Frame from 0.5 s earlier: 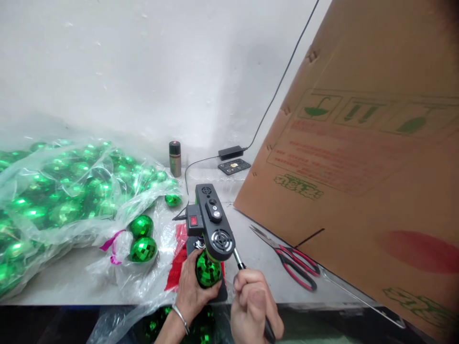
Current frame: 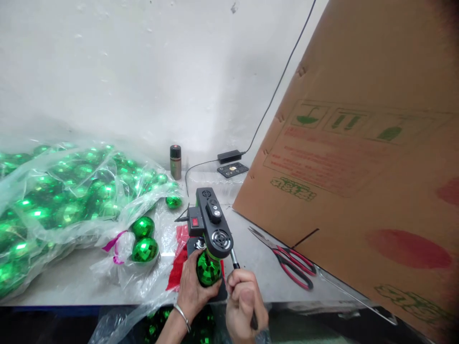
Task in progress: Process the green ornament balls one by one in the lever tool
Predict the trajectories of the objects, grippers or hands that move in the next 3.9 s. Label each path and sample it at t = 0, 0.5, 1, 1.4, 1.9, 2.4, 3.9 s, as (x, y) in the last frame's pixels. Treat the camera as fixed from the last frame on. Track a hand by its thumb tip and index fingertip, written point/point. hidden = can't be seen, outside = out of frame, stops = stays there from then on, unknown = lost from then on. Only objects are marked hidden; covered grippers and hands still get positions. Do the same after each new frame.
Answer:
green faceted ornament ball: (209, 269) (204, 314) hidden hidden hidden hidden hidden
green faceted ornament ball: (145, 250) (145, 250) (150, 250) (159, 251) (172, 251) (181, 253) (208, 270)
left hand: (214, 278)/(202, 253) (200, 323)/(199, 300) (152, 251)/(149, 234) (157, 253)/(160, 238) (173, 263)/(175, 240) (181, 250)/(181, 245) (213, 282)/(201, 254)
right hand: (250, 284)/(234, 307) (253, 266)/(241, 296) (250, 269)/(240, 299) (252, 271)/(240, 302) (249, 272)/(240, 302) (252, 260)/(244, 293) (251, 275)/(239, 301)

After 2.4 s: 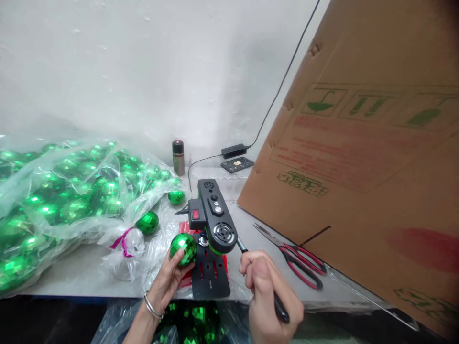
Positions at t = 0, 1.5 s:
green faceted ornament ball: (183, 249) (211, 266)
left hand: (183, 246)/(184, 241) (216, 277)/(204, 250)
right hand: (255, 258)/(245, 292) (253, 274)/(241, 300)

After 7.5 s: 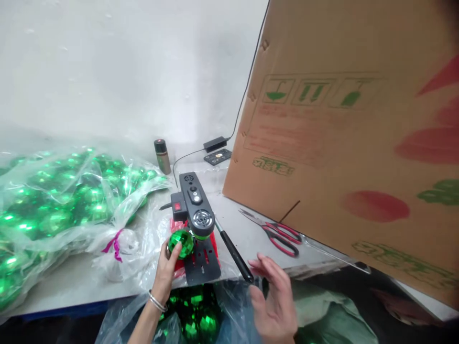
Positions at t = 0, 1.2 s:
right hand: (250, 282)/(256, 264) (233, 260)/(219, 271)

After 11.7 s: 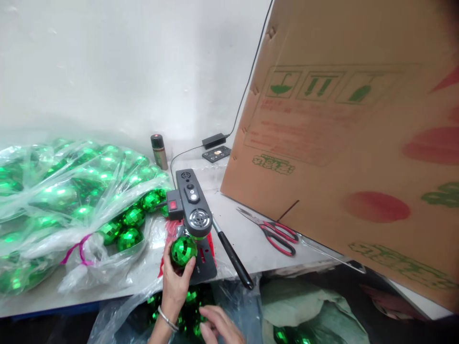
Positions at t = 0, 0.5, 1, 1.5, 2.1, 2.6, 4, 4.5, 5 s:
green faceted ornament ball: (184, 251) (190, 255) (198, 253) (199, 253) (200, 254) (201, 254) (205, 247) (200, 261) hidden
left hand: (189, 253)/(172, 240) (196, 263)/(178, 245) (204, 261)/(187, 240) (206, 263)/(188, 240) (207, 264)/(190, 241) (207, 264)/(191, 241) (211, 266)/(196, 237) (207, 278)/(190, 251) (129, 251)/(145, 229)

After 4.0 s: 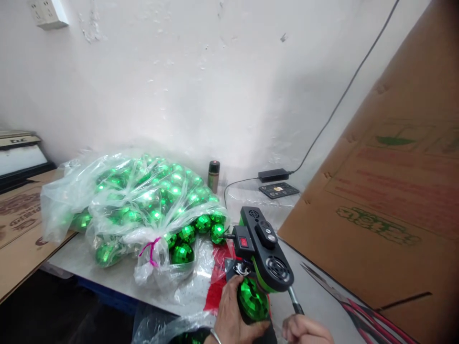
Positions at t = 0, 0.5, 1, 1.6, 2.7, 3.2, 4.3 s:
green faceted ornament ball: (253, 299) (244, 315) hidden hidden hidden hidden hidden
green faceted ornament ball: (182, 254) (182, 254) (184, 257) (198, 260) (245, 300) (249, 302) (250, 306)
left hand: (260, 330)/(242, 280) outside/(233, 294) (175, 265)/(191, 248) (197, 258)/(192, 244) (248, 318)/(233, 280) (254, 324)/(239, 280) (254, 324)/(239, 282)

